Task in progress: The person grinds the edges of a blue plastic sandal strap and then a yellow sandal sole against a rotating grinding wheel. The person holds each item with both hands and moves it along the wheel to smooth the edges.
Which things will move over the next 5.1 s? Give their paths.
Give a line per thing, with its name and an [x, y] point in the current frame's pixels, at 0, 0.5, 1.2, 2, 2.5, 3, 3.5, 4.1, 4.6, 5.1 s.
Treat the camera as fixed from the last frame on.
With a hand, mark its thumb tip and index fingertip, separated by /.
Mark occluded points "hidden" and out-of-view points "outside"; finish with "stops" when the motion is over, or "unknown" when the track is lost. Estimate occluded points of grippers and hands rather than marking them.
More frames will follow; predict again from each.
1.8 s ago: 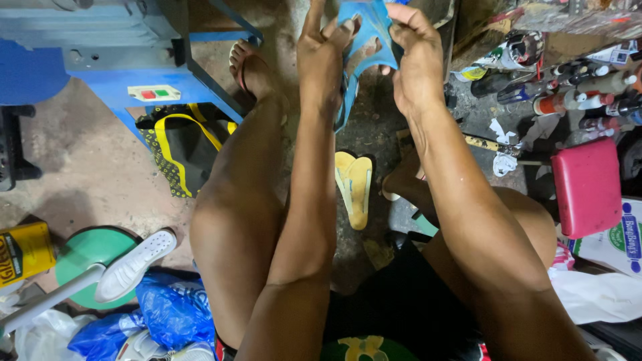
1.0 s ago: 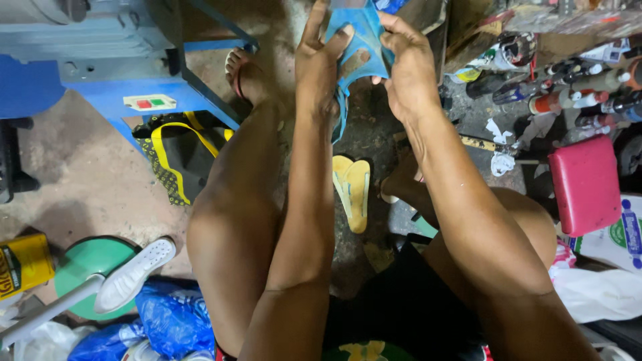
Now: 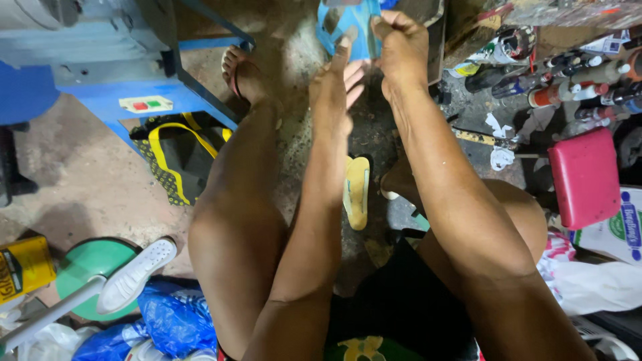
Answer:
blue sandal strap with cut-outs: [351, 25] [340, 33] [342, 22] [345, 24] [349, 23] [349, 25] [352, 26] [342, 29] [348, 34] [349, 29]
left hand: [345, 35]/[352, 47] [332, 33]/[343, 35] [324, 8]/[339, 4] [327, 27]/[341, 19] [328, 18]/[338, 1] [324, 17]/[339, 9] [337, 33]/[345, 17] [327, 25]/[339, 12] [337, 45]/[345, 30] [322, 17]/[343, 4]
right hand: [372, 8]/[366, 8] [362, 21]/[354, 18] [369, 12]/[363, 17] [373, 36]/[367, 23] [374, 25]/[371, 14] [377, 25]/[377, 14] [381, 42]/[374, 25] [369, 29]/[365, 16] [372, 49]/[358, 32] [374, 37]/[365, 23]

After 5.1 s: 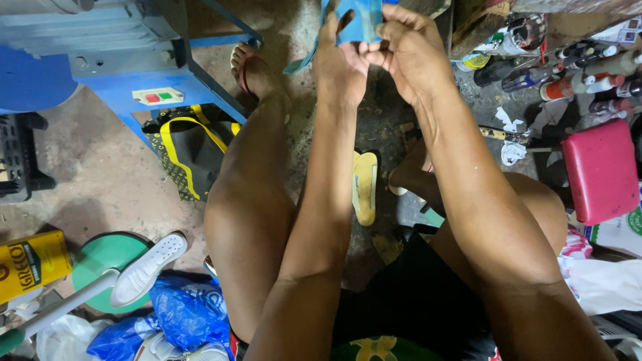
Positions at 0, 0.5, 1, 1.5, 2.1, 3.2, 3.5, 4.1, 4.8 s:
blue sandal strap with cut-outs: [356, 20] [353, 18] [350, 6] [339, 11] [356, 23] [364, 62] [339, 52] [350, 56] [361, 56]
left hand: [329, 10]/outside [329, 22]/[350, 12] outside outside [330, 25]/[349, 13] [341, 37]/[354, 45] [313, 22]/[333, 31] [320, 14]/[332, 7] [331, 19]/[328, 2]
right hand: [381, 27]/[371, 14] [384, 37]/[376, 24] outside outside [388, 20]/[385, 15] [373, 23]/[370, 19] [343, 11]/outside [351, 3]/outside unknown

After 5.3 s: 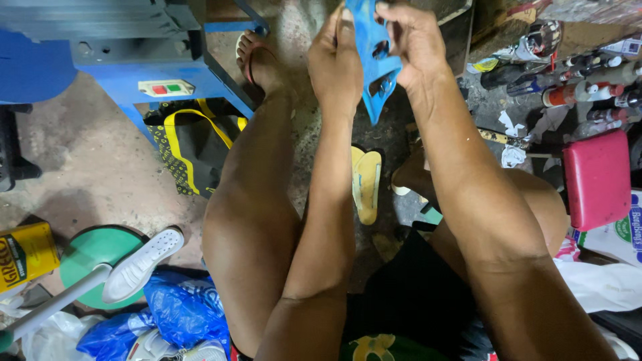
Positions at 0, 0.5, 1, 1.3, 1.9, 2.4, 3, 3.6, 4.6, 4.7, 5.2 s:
blue sandal strap with cut-outs: [373, 55] [373, 60] [367, 43] [367, 37] [364, 47] [363, 39] [367, 47] [366, 46] [382, 64] [388, 79] [401, 67]
left hand: [345, 16]/outside [345, 18]/[357, 4] outside outside/[349, 15] [338, 3]/outside outside/[343, 1] [345, 1]/[361, 9] [350, 11]/outside [366, 46]/[374, 35] [379, 55]/[387, 45] [377, 62]/[374, 21]
right hand: [378, 2]/outside [383, 4]/[379, 4] [358, 21]/[368, 15] [363, 10]/[377, 18] [365, 32]/[368, 26] [365, 18]/[370, 17] [366, 42]/[373, 41] [372, 51]/[384, 16] [389, 63]/[406, 48] [403, 51]/[424, 29] [438, 35]/[431, 40]

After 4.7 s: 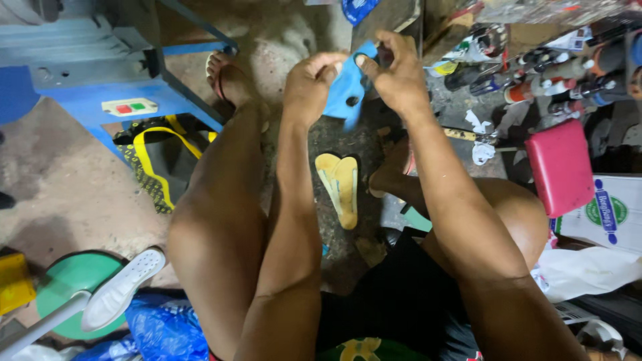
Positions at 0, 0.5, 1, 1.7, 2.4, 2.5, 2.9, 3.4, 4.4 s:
blue sandal strap with cut-outs: [348, 86] [359, 74] [364, 80] [349, 67] [297, 37] [300, 39] [304, 57] [307, 59] [317, 69]
left hand: [338, 65]/[344, 54] [336, 71]/[328, 34] [345, 65]/[329, 28] [328, 39]/[334, 36] [249, 5]/[263, 7] [251, 2]/[266, 5] [257, 10]/[271, 17] [255, 4]/[269, 18] [268, 8]/[290, 23]
right hand: [359, 59]/[376, 38] [388, 42]/[383, 47] [384, 62]/[387, 58] [374, 45]/[373, 39] [319, 9]/[317, 4] [322, 6]/[320, 1] [319, 22]/[313, 12] [318, 16]/[317, 17] unknown

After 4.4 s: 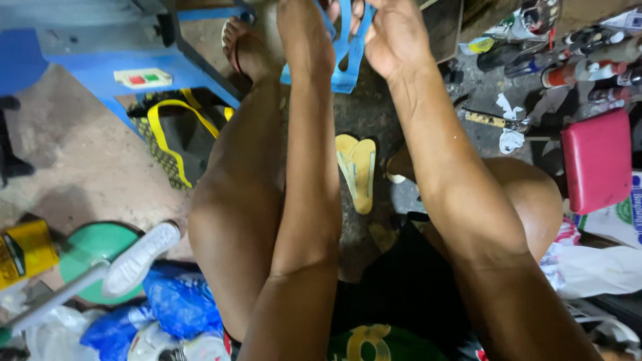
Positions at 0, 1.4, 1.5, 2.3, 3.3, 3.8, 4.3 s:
blue sandal strap with cut-outs: [343, 42] [360, 30] [357, 19] outside outside [296, 6] [312, 4]
left hand: outside outside outside [315, 14]/[321, 26] outside/[348, 6] outside/[346, 2] [316, 8]/outside

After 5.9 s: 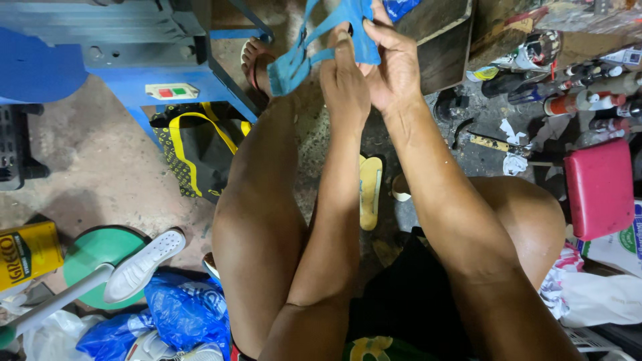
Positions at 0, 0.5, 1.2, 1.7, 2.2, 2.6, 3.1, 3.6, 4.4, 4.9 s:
blue sandal strap with cut-outs: [333, 28] [336, 39] [335, 35] [334, 46] [333, 46] [333, 52] [365, 72] [421, 115] [410, 101] [391, 87]
left hand: [340, 37]/[353, 20] [347, 58]/[342, 36] [342, 52]/[351, 34] [341, 66]/[342, 33] [343, 64]/[345, 33] [346, 75]/[353, 61] [372, 84]/[372, 73] [410, 144]/[406, 136] [410, 121]/[410, 101] [398, 113]/[402, 121]
right hand: [368, 22]/outside [365, 41]/[360, 1] [363, 25]/outside [359, 37]/outside [364, 35]/outside [366, 49]/outside [406, 86]/[416, 39] [475, 150]/[480, 139] [441, 114]/[439, 112] [415, 97]/[413, 97]

